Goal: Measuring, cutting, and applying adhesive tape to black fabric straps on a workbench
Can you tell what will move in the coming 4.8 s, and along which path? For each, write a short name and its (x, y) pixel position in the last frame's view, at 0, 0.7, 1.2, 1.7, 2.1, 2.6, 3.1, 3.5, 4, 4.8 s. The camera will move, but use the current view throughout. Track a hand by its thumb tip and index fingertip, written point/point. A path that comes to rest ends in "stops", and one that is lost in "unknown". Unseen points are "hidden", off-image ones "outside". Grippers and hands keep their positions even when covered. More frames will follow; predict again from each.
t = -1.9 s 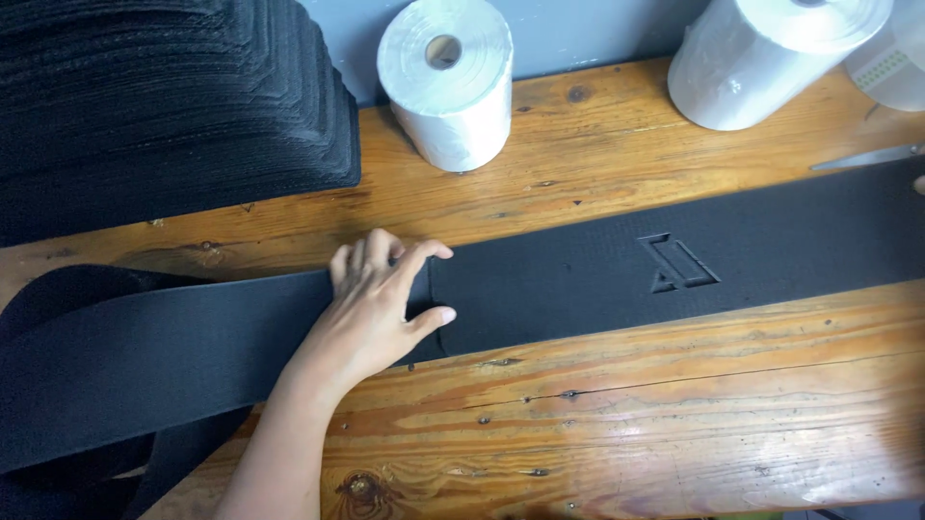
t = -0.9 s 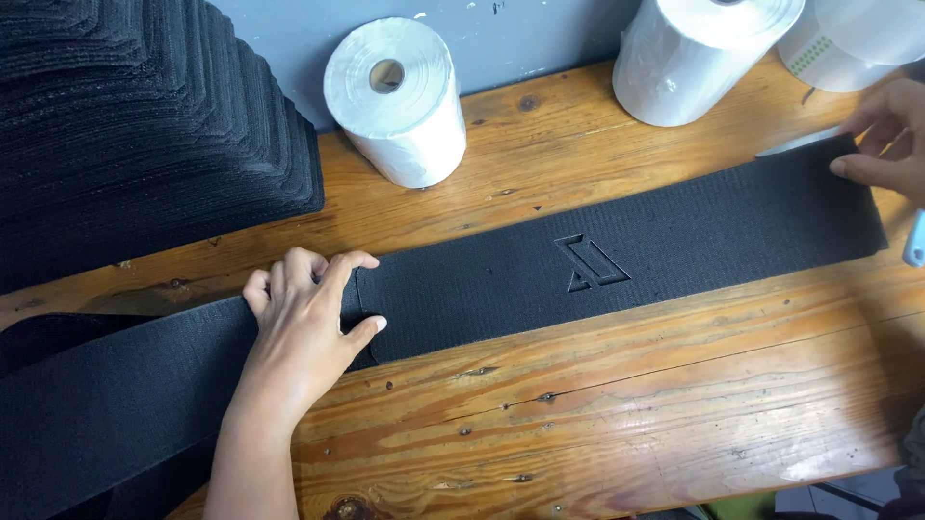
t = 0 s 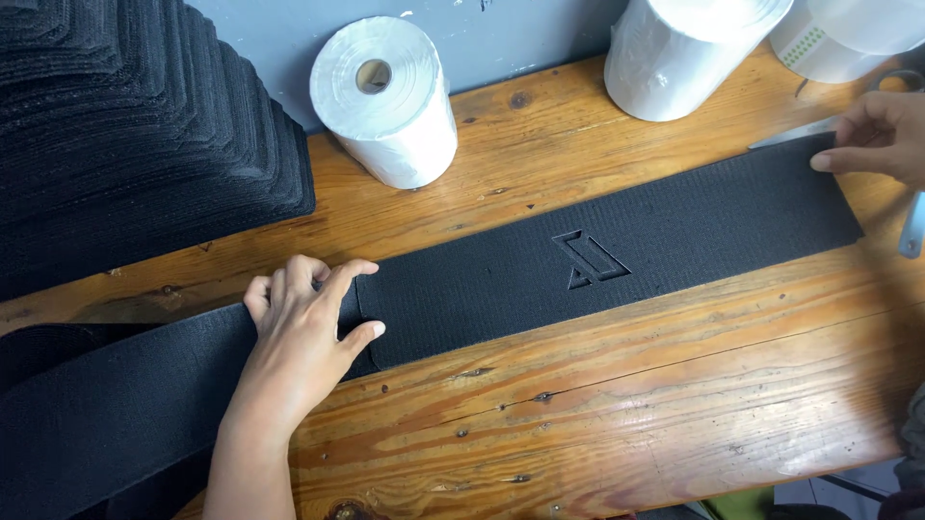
right hand: (814, 164)/(840, 143) (844, 155)/(842, 152) (839, 159)/(851, 168) (839, 163)/(853, 171) (837, 166)/(853, 172) (840, 171)/(839, 170) (839, 169)/(844, 173) (839, 161)/(850, 165) (843, 157)/(856, 154) (838, 159)/(839, 158)

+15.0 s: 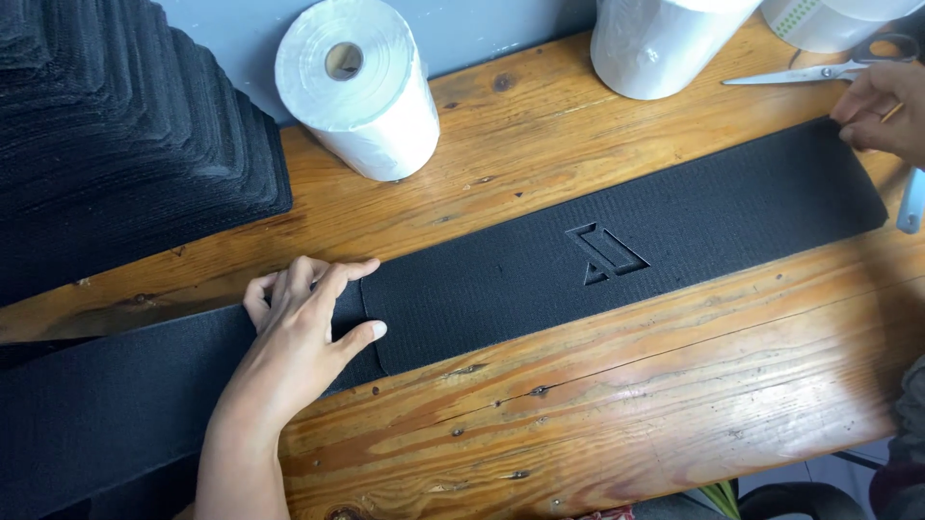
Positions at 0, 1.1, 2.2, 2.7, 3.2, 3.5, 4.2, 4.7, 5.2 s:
large white plastic film roll: (668, 33) (668, 33) (856, 106) (843, 78) (826, 41) (678, 2) (667, 3) stops
clear tape roll with green core: (867, 6) (867, 6) (867, 6) (867, 6) (867, 6) (867, 6) outside (854, 162) (831, 163)
right hand: (842, 133)/(838, 115) (837, 35)/outside (890, 160)/(875, 85) unknown

